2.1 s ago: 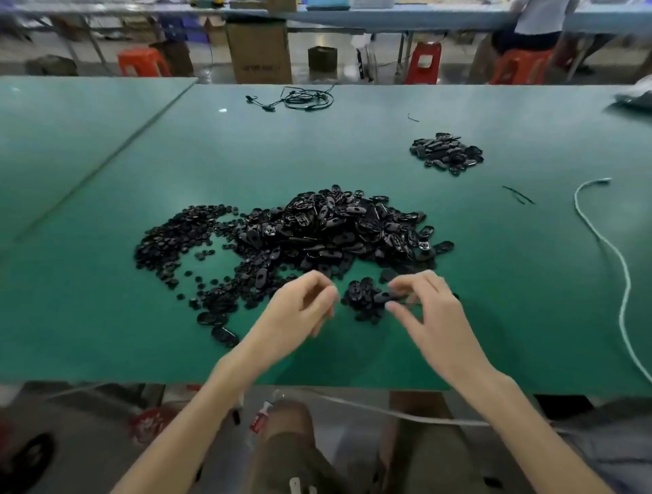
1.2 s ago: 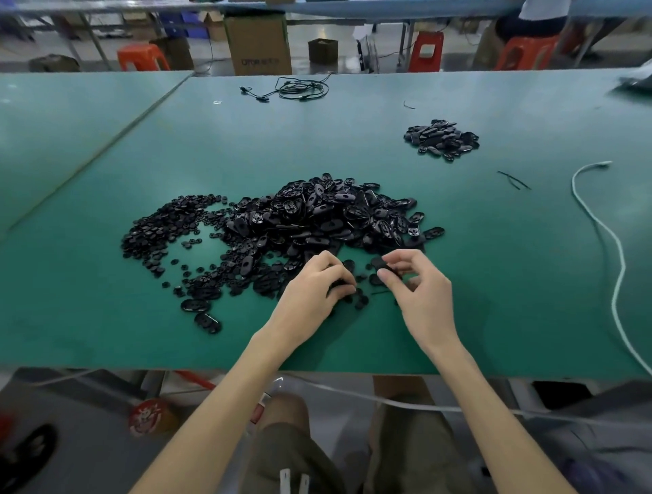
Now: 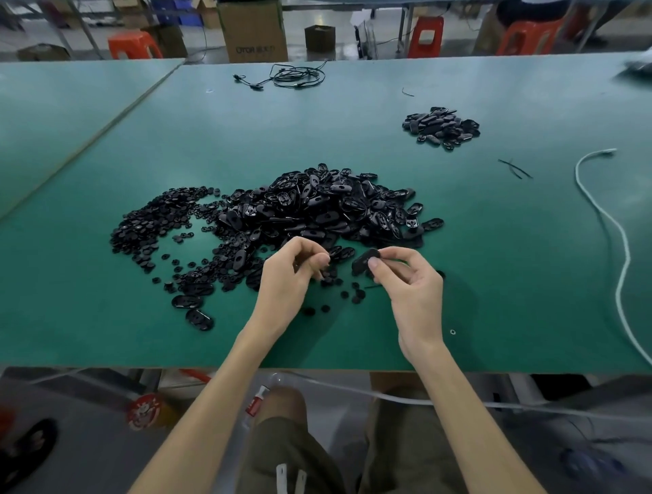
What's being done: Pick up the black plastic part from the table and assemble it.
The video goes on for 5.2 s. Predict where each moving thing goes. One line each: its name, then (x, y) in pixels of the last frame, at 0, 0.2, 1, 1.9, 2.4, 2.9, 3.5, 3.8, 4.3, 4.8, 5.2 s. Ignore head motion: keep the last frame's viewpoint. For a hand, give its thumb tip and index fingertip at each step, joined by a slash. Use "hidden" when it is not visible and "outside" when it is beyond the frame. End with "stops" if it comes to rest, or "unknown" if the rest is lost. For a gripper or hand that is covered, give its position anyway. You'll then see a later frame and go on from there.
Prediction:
black oval plastic shell: (364, 262) (363, 264) (363, 265) (368, 258) (360, 260) (354, 264) (349, 259) (344, 259) (355, 269) stops
left hand: (323, 257)/(324, 260) (317, 252)/(318, 257) (345, 255)/(342, 251) (345, 262)/(346, 253) (349, 266)/(347, 255) (350, 267)/(350, 257) (348, 265)/(343, 255) (347, 261)/(346, 247) (355, 278)/(358, 263) (355, 271)/(360, 260) (352, 271)/(360, 258)
right hand: (371, 262)/(378, 256) (369, 262)/(375, 251) (369, 260)/(370, 250) (371, 262)/(381, 252) (366, 265)/(373, 260) (356, 274)/(364, 266) (359, 271)/(363, 264) (354, 278)/(353, 271) (364, 264)/(366, 262) stops

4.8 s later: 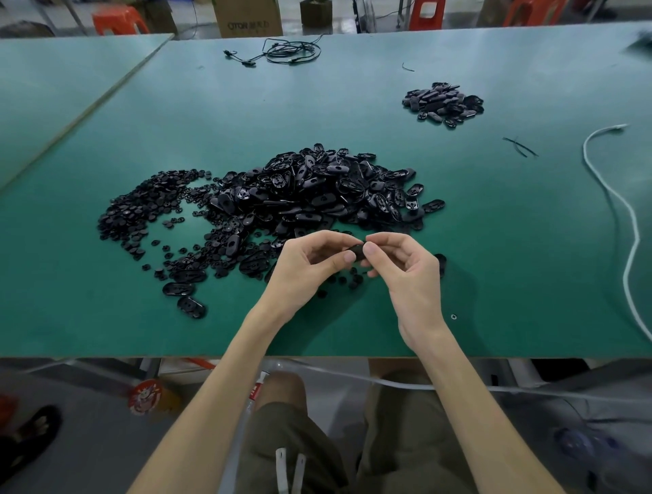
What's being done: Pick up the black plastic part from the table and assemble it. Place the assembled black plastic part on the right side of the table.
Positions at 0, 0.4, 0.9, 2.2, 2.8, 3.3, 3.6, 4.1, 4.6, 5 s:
black oval plastic shell: (358, 251) (355, 252) (345, 254) (458, 230) (474, 237) stops
black oval plastic shell: hidden hidden hidden (381, 258) (378, 258) (369, 247) (365, 254) (361, 248) (356, 256) (358, 257)
left hand: (352, 256)/(358, 243) (349, 256)/(358, 242) (340, 260)/(356, 247) (345, 259)/(357, 234) (350, 263)/(350, 257) (335, 244)/(338, 241) (346, 249)/(350, 245) (346, 246)/(344, 243) (348, 247)/(346, 245) (350, 254)/(349, 251)
right hand: (366, 248)/(369, 241) (364, 249)/(367, 242) (357, 254)/(362, 248) (420, 247)/(441, 223) (375, 259)/(369, 243) (377, 244)/(375, 237) (374, 243)/(379, 237) (370, 247)/(379, 237) (362, 248)/(373, 240) (362, 252)/(370, 238)

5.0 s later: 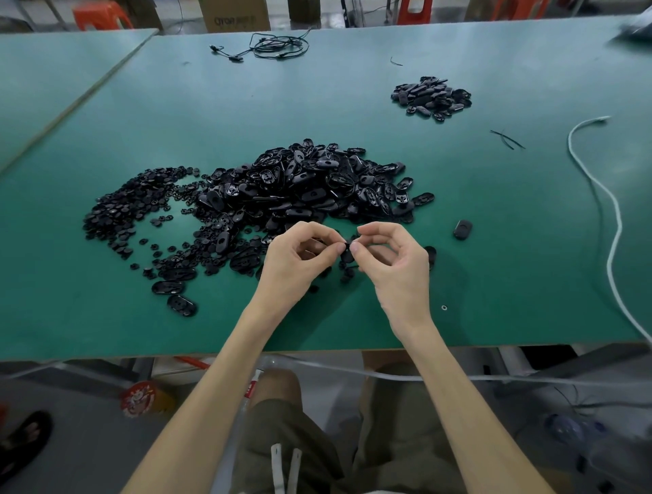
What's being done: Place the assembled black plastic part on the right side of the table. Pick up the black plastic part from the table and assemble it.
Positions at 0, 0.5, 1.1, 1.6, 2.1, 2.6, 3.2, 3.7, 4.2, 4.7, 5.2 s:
black oval plastic shell: (348, 252) (341, 247) (339, 245) (337, 246) (333, 252) (337, 249) (394, 231) (429, 238) (438, 235) (448, 231) (457, 227)
black oval plastic shell: (431, 256) (431, 256) (431, 256) (431, 256) (431, 256) (431, 256) (431, 256) (431, 256) (431, 256) (431, 256) (445, 252)
left hand: (340, 249)/(339, 246) (341, 253)/(344, 232) (342, 254)/(332, 242) (339, 253)/(333, 242) (332, 257)/(333, 244) (336, 255)/(339, 242) (337, 256)/(347, 240) (341, 260)/(346, 257) stops
right hand: (352, 247)/(360, 233) (350, 250)/(353, 231) (349, 254)/(351, 230) (349, 250)/(353, 234) (346, 255)/(345, 247) (351, 251)/(348, 248) (410, 238)/(404, 226) (436, 240)/(434, 228) (434, 240)/(446, 214) (472, 244)/(446, 230) (433, 252)/(429, 247)

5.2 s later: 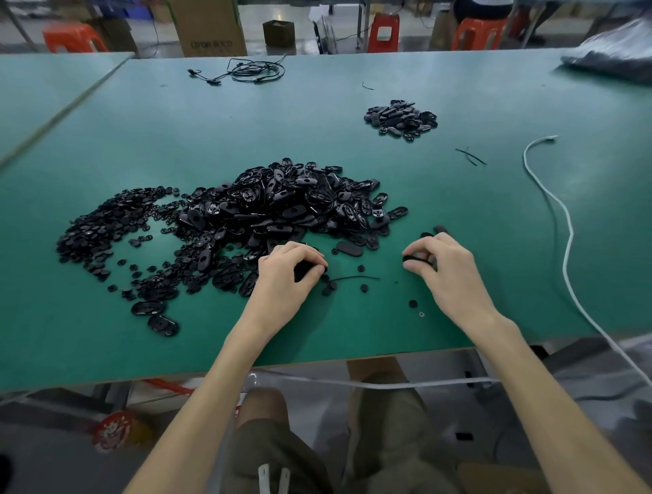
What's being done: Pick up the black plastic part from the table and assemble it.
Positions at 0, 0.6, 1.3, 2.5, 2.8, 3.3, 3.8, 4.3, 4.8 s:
black oval plastic shell: (418, 259) (427, 244) hidden (426, 248) stops
black oval plastic shell: hidden hidden (375, 229) (323, 253) stops
left hand: (321, 268)/(325, 266) (319, 266)/(323, 264) (311, 255)/(317, 253) (314, 254)/(315, 248) (318, 257)/(317, 250) (317, 255)/(318, 247) (314, 257)/(315, 239) (315, 259)/(317, 244) (317, 265)/(316, 252)
right hand: (410, 262)/(406, 257) (426, 248)/(420, 237) (385, 226)/(378, 219) (334, 258)/(331, 245) (322, 260)/(324, 252) (322, 257)/(322, 256) (330, 257)/(329, 256) stops

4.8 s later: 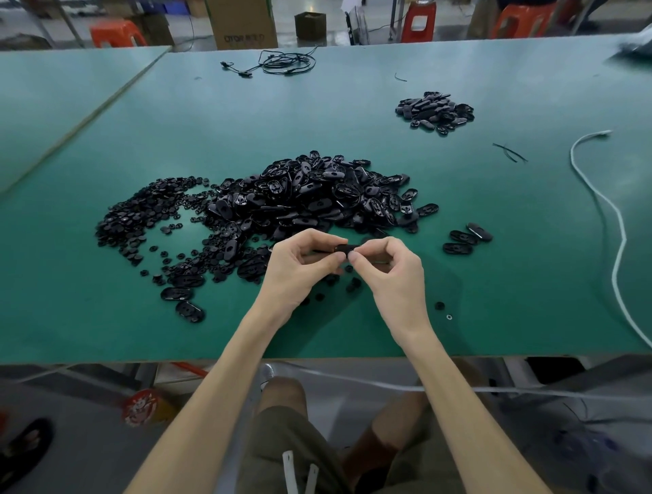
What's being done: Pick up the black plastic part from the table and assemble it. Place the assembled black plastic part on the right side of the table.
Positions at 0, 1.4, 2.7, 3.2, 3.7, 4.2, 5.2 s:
black oval plastic shell: (345, 250) (346, 253) (345, 251) (335, 253) (355, 244) (447, 234) (441, 237)
left hand: (342, 260)/(341, 247) (346, 262)/(345, 253) (341, 258)/(341, 249) (340, 260)/(339, 255) (345, 252)/(345, 238) (329, 251)/(340, 240) (312, 244)/(309, 223)
right hand: (352, 256)/(358, 254) (357, 253)/(353, 246) (353, 259)/(346, 246) (354, 257)/(341, 249) (371, 252)/(358, 238) (420, 248)/(464, 225) (359, 260)/(362, 232)

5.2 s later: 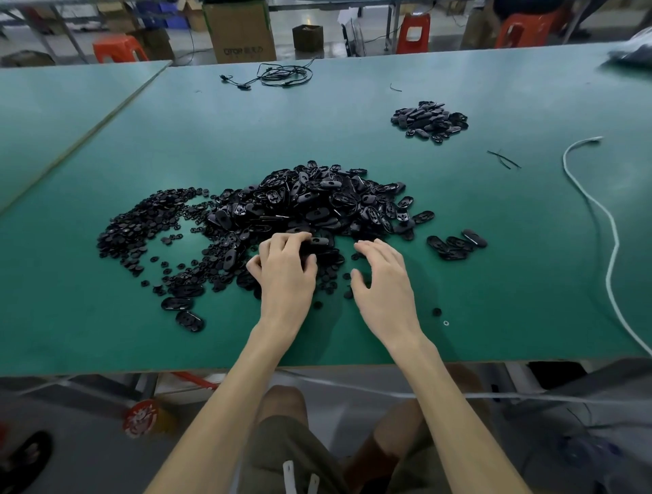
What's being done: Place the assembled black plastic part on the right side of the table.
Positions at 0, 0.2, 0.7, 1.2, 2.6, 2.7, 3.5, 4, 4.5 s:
black oval plastic shell: (319, 242) (319, 245) (344, 254) (360, 243) (349, 251) (348, 252) (334, 252) (342, 253) (353, 252)
left hand: (310, 253)/(307, 232) (317, 253)/(312, 237) (341, 265)/(338, 247) (341, 266)/(332, 269) (328, 255)/(328, 253) (328, 255)/(327, 252) (326, 257)/(333, 246) (334, 262)/(348, 238) (340, 262)/(339, 259)
right hand: (357, 268)/(359, 240) (339, 270)/(336, 242) (355, 260)/(353, 248) (369, 249)/(369, 247) (362, 252)/(361, 250) (363, 253)/(361, 249) (341, 264)/(342, 259) (344, 267)/(346, 250) (350, 263)/(357, 255)

